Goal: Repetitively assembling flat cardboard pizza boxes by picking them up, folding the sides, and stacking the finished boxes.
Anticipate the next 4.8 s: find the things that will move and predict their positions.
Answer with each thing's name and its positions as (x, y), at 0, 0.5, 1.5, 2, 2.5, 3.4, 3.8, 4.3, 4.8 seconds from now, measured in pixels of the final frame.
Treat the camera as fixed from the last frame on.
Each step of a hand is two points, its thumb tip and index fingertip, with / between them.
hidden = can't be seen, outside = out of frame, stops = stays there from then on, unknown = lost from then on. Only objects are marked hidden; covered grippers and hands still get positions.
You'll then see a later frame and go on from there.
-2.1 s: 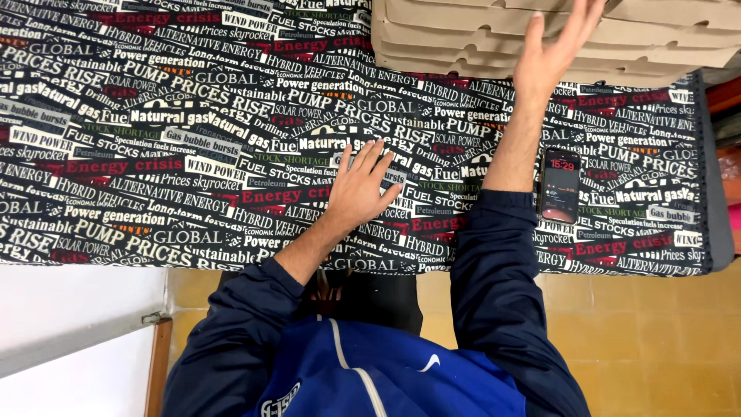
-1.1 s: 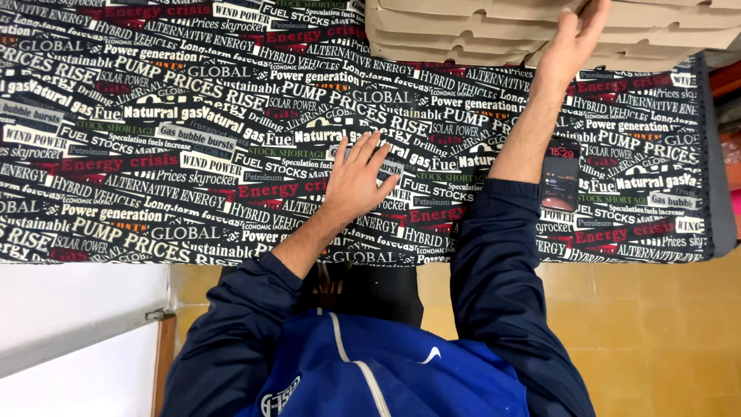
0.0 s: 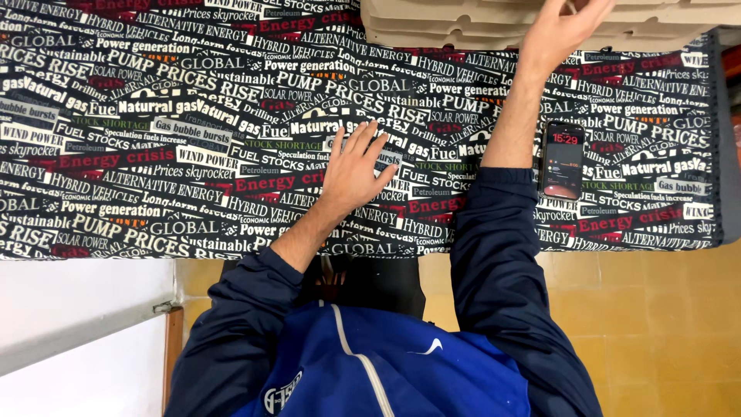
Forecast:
stack of cardboard pizza boxes: (459, 21) (459, 21) outside (466, 4) (447, 17) (266, 69) (228, 91) (251, 72) (251, 79)
right hand: outside outside outside outside outside (412, 20)/(367, 17) (362, 77)/(327, 61) (366, 74)/(339, 57) (359, 73)/(354, 50)

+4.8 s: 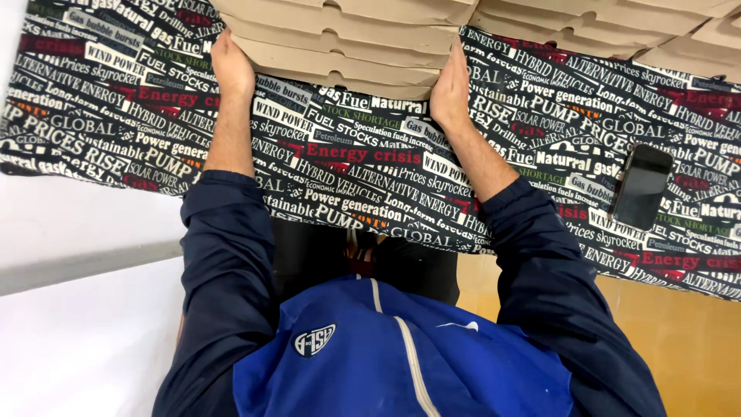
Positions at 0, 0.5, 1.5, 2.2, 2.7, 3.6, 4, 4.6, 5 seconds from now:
stack of cardboard pizza boxes: (338, 41) (305, 74) (17, 173) stops
brown cardboard pizza box: hidden hidden outside outside outside (392, 94) (475, 144) (500, 142) (504, 215)
left hand: (230, 33)/(248, 37) (212, 65)/(225, 61) outside outside outside (336, 220)/(297, 197) (378, 253)/(360, 241) (391, 249)/(393, 236) (274, 103)/(215, 59)
right hand: (455, 56)/(452, 29) (436, 61)/(433, 34) outside outside outside (533, 210)/(564, 191) (576, 264)/(594, 246) (582, 261)/(603, 235) (592, 305)/(591, 283)

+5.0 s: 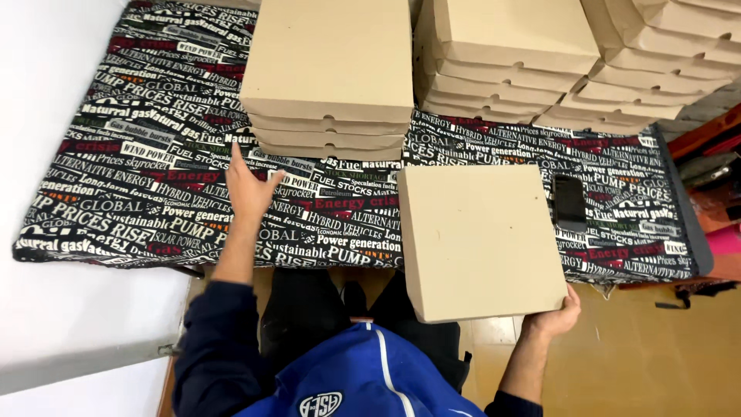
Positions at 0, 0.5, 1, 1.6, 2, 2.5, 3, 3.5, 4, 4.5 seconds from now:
stack of cardboard pizza boxes: (330, 70) (371, 63) (368, 59) (366, 108) (366, 108) (366, 108) hidden hidden hidden hidden
brown cardboard pizza box: (482, 241) (480, 243) (449, 224) (393, 194) (394, 195) (393, 200) (434, 205) (419, 210) (420, 200) (423, 202)
left hand: (286, 170)/(240, 141) (327, 122)/(290, 100) (336, 102)/(290, 81) (320, 237)/(317, 213) (342, 258)/(320, 221) (320, 247)/(302, 225) (286, 248)/(267, 230) (318, 260)/(294, 226) (339, 240)/(322, 199) (359, 248)/(341, 199)
right hand: (572, 298)/(565, 281) (569, 294)/(563, 283) (534, 281)/(533, 270) (430, 275)/(464, 243) (429, 281)/(452, 252) (452, 276)/(475, 262) (467, 272)/(473, 270) (442, 275)/(442, 279) (412, 280)/(408, 278) (398, 275)/(390, 276)

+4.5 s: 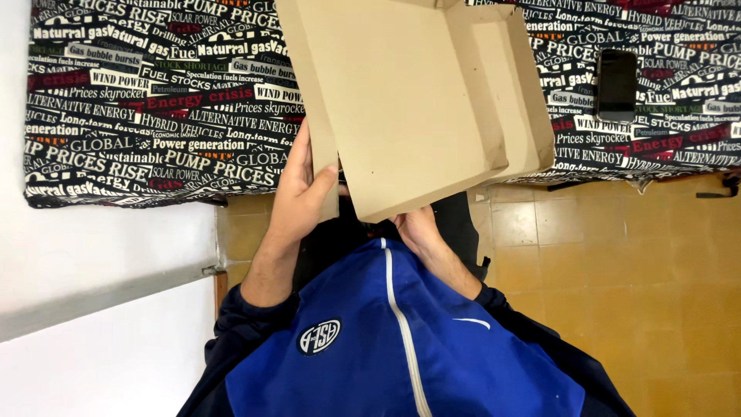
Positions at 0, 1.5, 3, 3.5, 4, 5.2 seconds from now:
brown cardboard pizza box: (411, 102) (428, 108) (429, 86) (427, 90) (382, 103) (417, 99)
left hand: (338, 166)/(307, 109) (367, 141)/(351, 110) (341, 116)/(334, 97) (324, 127)/(318, 102) (278, 118)/(273, 98) (296, 109)/(317, 112)
right hand: (395, 189)/(387, 190) (424, 194)/(431, 178) (433, 166)/(437, 149) (382, 158)/(380, 146) (446, 169)/(427, 168) (403, 178)/(383, 168)

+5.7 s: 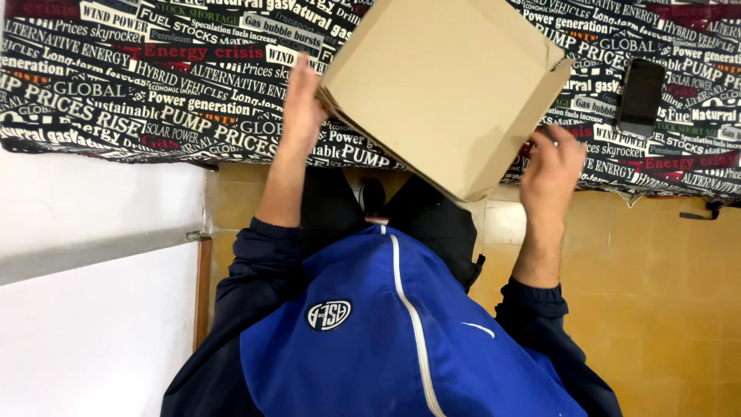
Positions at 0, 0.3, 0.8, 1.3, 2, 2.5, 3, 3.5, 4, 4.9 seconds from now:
brown cardboard pizza box: (442, 88) (483, 91) (489, 94) (487, 94) (497, 102) (491, 101) (406, 114) (449, 94) (442, 111) (400, 120)
left hand: (315, 72)/(309, 54) (380, 127)/(373, 91) (383, 146)/(382, 105) (393, 147)/(380, 108) (392, 151)/(384, 108) (375, 136)/(369, 108) (316, 98)/(320, 96) (353, 95)/(334, 79) (342, 153)/(336, 142) (324, 140)/(327, 141)
right hand: (538, 152)/(530, 138) (483, 169)/(491, 153) (438, 180)/(446, 160) (432, 183)/(437, 168) (422, 182)/(424, 159) (421, 174)/(424, 160) (406, 209)/(401, 213) (514, 175)/(503, 162) (477, 211)/(487, 198) (526, 196)/(497, 185)

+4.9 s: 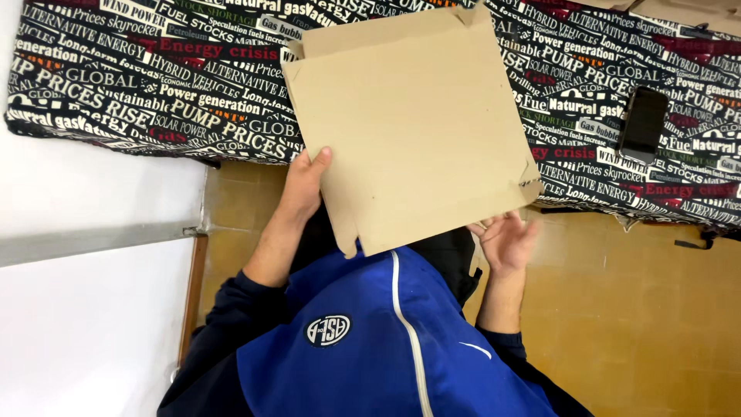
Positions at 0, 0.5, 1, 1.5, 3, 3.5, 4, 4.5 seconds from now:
brown cardboard pizza box: (408, 130) (344, 114) (154, 59) (142, 4) outside stops
left hand: (331, 144)/(333, 145) (248, 144)/(253, 140) (134, 104)/(129, 98) (141, 42)/(119, 38) (273, 99)/(253, 74) (280, 105)/(259, 81) (284, 106)/(265, 86) (279, 107)/(267, 87)
right hand: (526, 213)/(498, 200) (453, 196)/(440, 180) (433, 196)/(413, 185) (453, 193)/(434, 181) (687, 273)/(673, 238) (675, 271)/(663, 242) (676, 270)/(658, 244) (705, 303)/(686, 284)

